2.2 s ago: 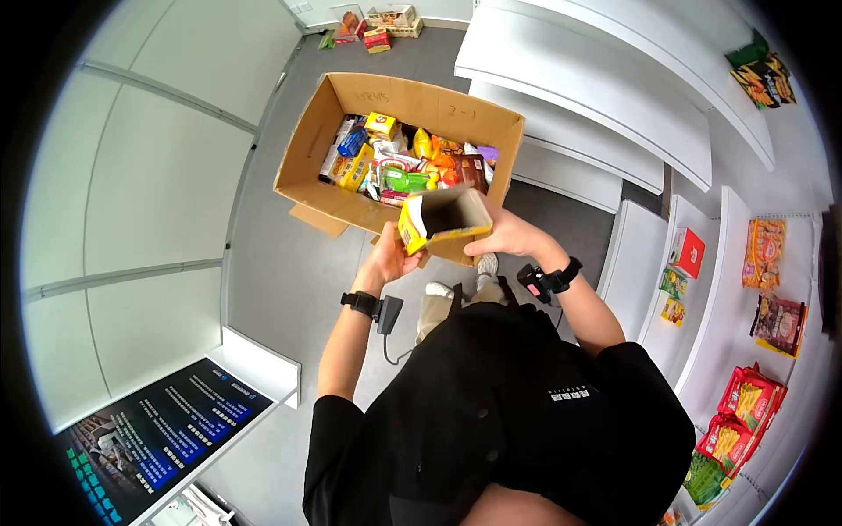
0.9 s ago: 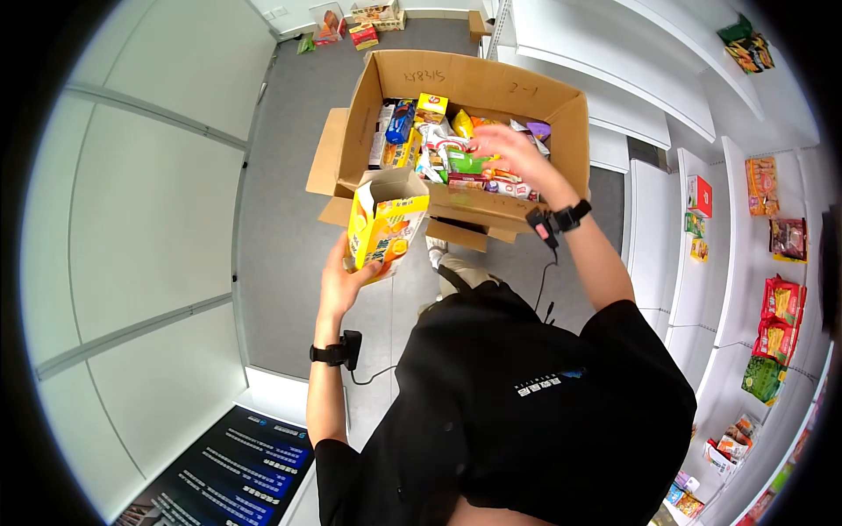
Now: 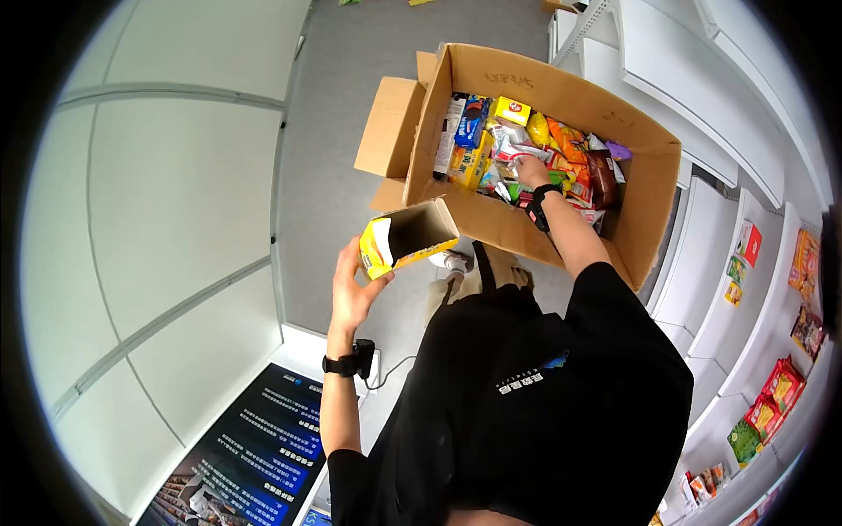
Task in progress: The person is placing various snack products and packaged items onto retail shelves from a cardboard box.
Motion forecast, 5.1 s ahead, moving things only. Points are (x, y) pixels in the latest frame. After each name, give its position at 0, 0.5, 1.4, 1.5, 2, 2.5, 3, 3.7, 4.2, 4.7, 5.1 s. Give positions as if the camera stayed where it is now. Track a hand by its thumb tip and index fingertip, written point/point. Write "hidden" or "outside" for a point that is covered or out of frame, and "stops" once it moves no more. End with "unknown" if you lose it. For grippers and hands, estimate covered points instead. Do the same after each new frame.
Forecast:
yellow egg-yolk pie box: (407, 238) (429, 215) (389, 231) (382, 232) (390, 232) (430, 221) (420, 230) (412, 250) (434, 229) (422, 214) (421, 209)
silver and black snack packet: (507, 147) (472, 190) (385, 238) (378, 239) hidden hidden hidden hidden hidden hidden hidden
silver and black snack packet: hidden hidden (496, 185) (493, 185) (508, 157) (495, 148) (457, 235) (420, 263) (446, 226) (417, 213) (418, 207)
left hand: (389, 276)/(363, 236) (404, 250)/(382, 209) (397, 268)/(375, 238) (394, 271)/(373, 243) (402, 267)/(385, 241) (415, 259)/(391, 222) (407, 263)/(388, 224) (394, 276)/(381, 236) (414, 258)/(401, 218) (410, 251)/(394, 218) (412, 245)/(401, 214)
right hand: (512, 163)/(517, 163) (517, 185)/(509, 171) (492, 181)/(498, 181) (489, 183)/(497, 181) (504, 152)/(506, 161) (555, 172)/(527, 169) (519, 243)/(491, 247) (449, 268)/(464, 282) (462, 236)/(455, 226) (493, 245)/(490, 211) (497, 239)/(489, 227)

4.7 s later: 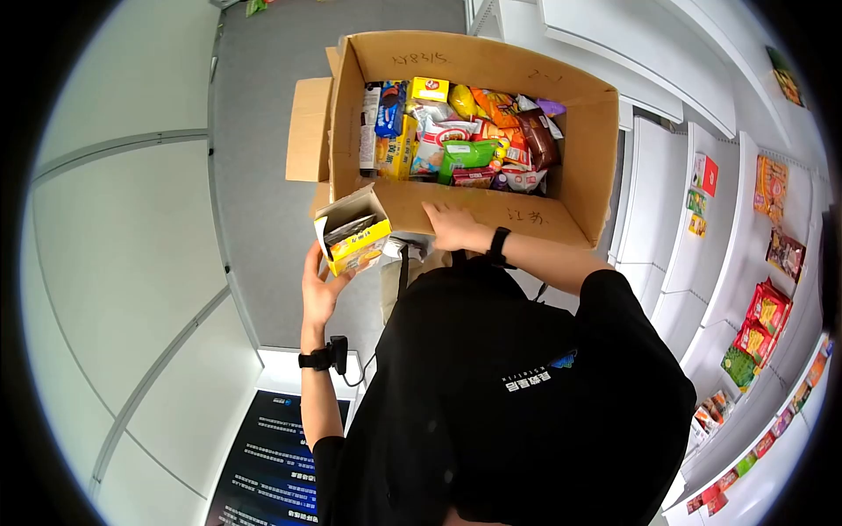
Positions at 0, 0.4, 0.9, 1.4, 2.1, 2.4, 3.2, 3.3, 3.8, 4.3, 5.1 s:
yellow egg-yolk pie box: (354, 231) (349, 228) (364, 244) (426, 309) (652, 367) (665, 374) (696, 302) (697, 294) (710, 258) (702, 249) (702, 249)
silver and black snack packet: (350, 230) (350, 223) (360, 245) hidden hidden hidden hidden hidden hidden hidden hidden
large open cardboard box: (471, 138) (471, 138) (472, 137) (485, 124) stops
left hand: (350, 273)/(328, 241) (352, 265)/(334, 234) (365, 299)/(347, 263) (417, 382)/(411, 341) (639, 406)/(652, 377) (654, 391)/(664, 368) (734, 268)/(735, 253) (739, 261)/(740, 245) (751, 224)/(750, 209) (750, 224)/(745, 207) (621, 298)/(610, 287)
right hand: (438, 241)/(428, 206) (442, 233)/(431, 221) (438, 246)/(428, 219) (454, 391)/(459, 338) (630, 417)/(642, 393) (648, 412)/(653, 393) (695, 321)/(690, 312) (698, 310)/(693, 302) (715, 270)/(710, 266) (720, 250)/(713, 245) (697, 211)/(682, 208)

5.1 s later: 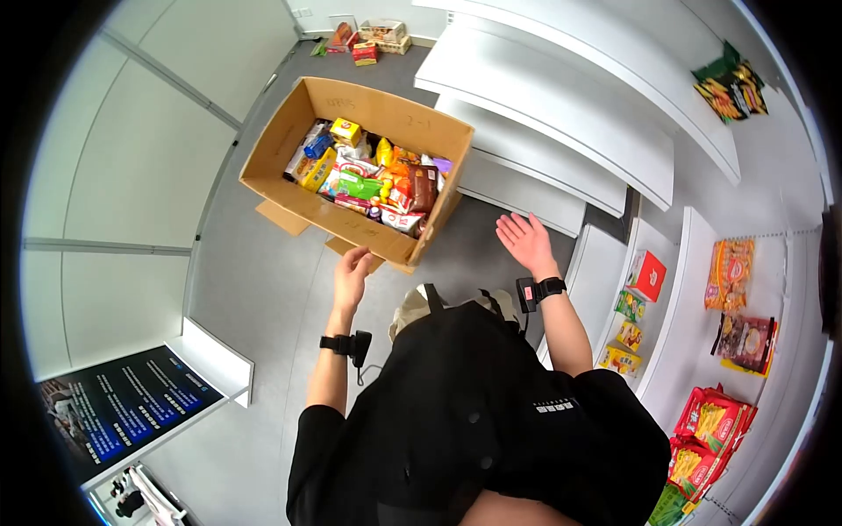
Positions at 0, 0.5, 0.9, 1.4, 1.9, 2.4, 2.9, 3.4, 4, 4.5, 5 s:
brown snack bag: (422, 187) (422, 187) (422, 187) (422, 169) (421, 166) (392, 120) (498, 188) (651, 278) (683, 271) (694, 228) (715, 226)
left hand: (369, 255)/(368, 247) (344, 232)/(345, 229) (328, 211)/(330, 214) (313, 240)/(314, 247) (310, 236)/(314, 241) (335, 189)/(343, 191) (463, 200)/(475, 202) (635, 301)/(638, 282) (689, 280)/(685, 274) (689, 201)/(684, 197) (690, 171)/(680, 168)
right hand: (531, 213)/(512, 213) (456, 158)/(441, 168) (408, 140)/(409, 159) (404, 170)/(413, 175) (405, 165)/(410, 173) (399, 112)/(394, 123) (518, 193)/(500, 181) (662, 312)/(653, 292) (685, 295)/(675, 285) (695, 228)/(695, 222) (725, 220)/(719, 219)

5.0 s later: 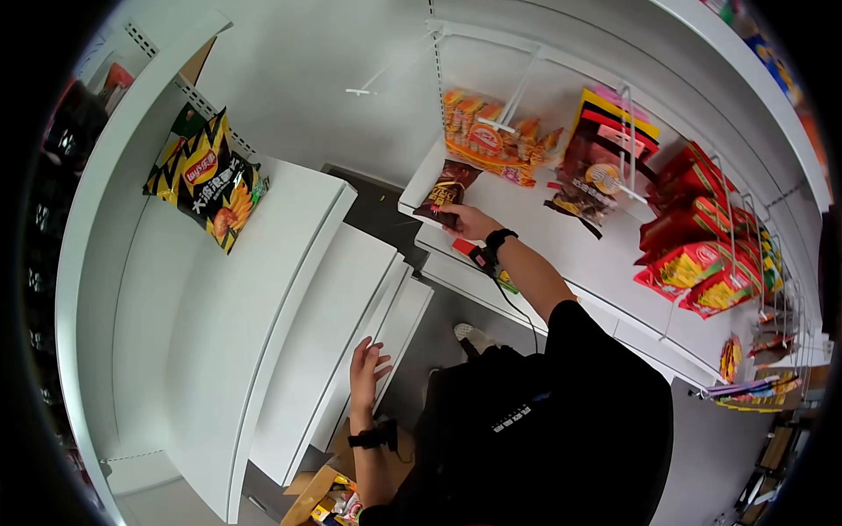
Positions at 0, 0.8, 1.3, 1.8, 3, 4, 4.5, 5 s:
yellow ball candy stick with red cap: (392, 505) (392, 505) (392, 505) (392, 505) (397, 511) outside (480, 487) (522, 448)
left hand: (374, 349)/(370, 338) (390, 437)/(385, 426) outside outside outside outside (458, 518)/(464, 506) (494, 477)/(501, 467)
right hand: (441, 207)/(439, 210) (460, 258)/(459, 268) (387, 476)/(392, 475) outside/(367, 525) (381, 522)/(384, 516) outside (525, 505)/(517, 501) (579, 460)/(559, 453)

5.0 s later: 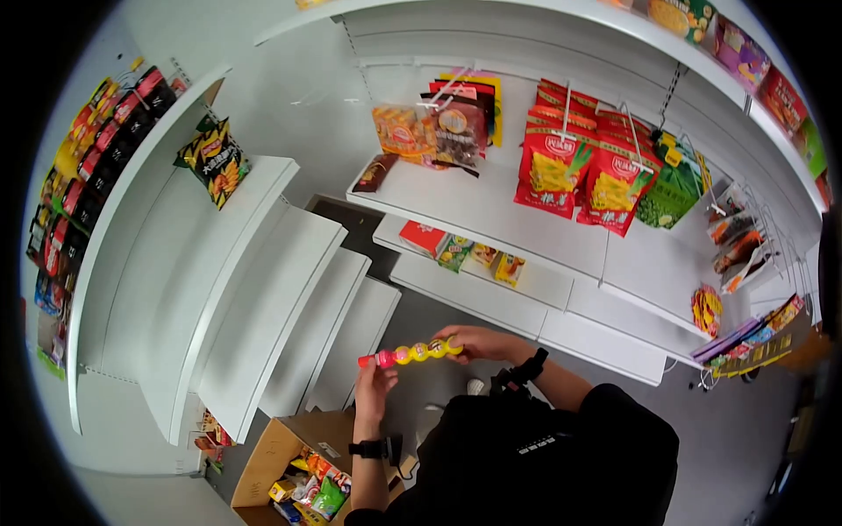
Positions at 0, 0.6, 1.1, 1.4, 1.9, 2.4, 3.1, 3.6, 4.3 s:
yellow ball candy stick with red cap: (412, 354) (355, 354) (346, 334) (380, 325) (417, 310) (463, 280) (631, 240) (629, 239) (604, 322)
left hand: (370, 360)/(381, 357) (329, 356)/(339, 355) (328, 336)/(339, 335) (345, 328)/(358, 327) (349, 334)/(362, 334) (352, 334)/(364, 334) (455, 318)/(462, 319) (459, 336)/(463, 336) (341, 513)/(348, 506)
right hand: (451, 345)/(435, 343) (401, 357)/(401, 360) (393, 348)/(395, 349) (419, 345)/(419, 347) (447, 336)/(446, 341) (485, 312)/(481, 316) (616, 260)/(613, 264) (618, 259)/(614, 270) (397, 390)/(394, 402)

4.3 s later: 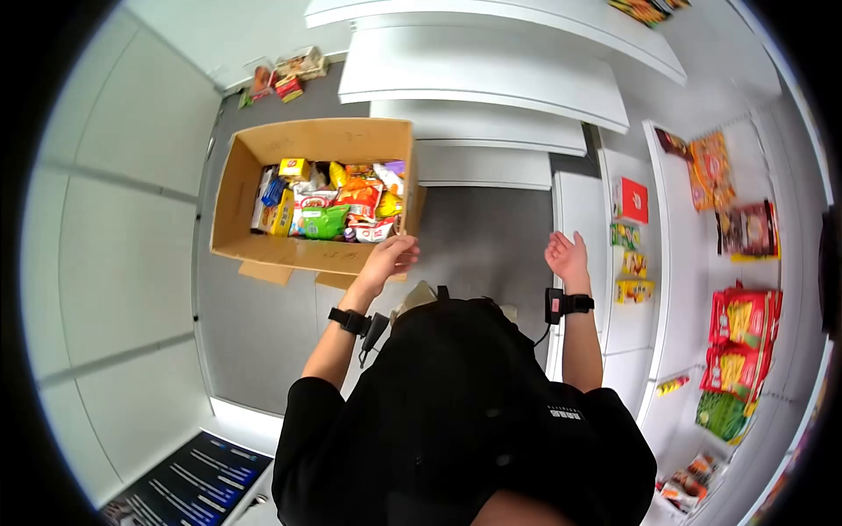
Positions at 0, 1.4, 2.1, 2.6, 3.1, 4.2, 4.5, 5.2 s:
purple ball candy stick with red cap: hidden (342, 228) (346, 187) (348, 188) (500, 255) (691, 398) (697, 388) (698, 385)
left hand: (407, 240)/(416, 241) (301, 223)/(311, 224) (308, 203)/(319, 203) (326, 213)/(340, 209) (478, 232)/(492, 239) (669, 333)/(663, 330) (688, 324)/(682, 323) (683, 336)/(676, 332)
right hand: (576, 231)/(556, 232) (332, 224)/(342, 231) (343, 179)/(344, 182) (388, 185)/(383, 191) (531, 295)/(526, 281) (675, 410)/(673, 407) (687, 391)/(684, 389) (690, 389)/(685, 387)

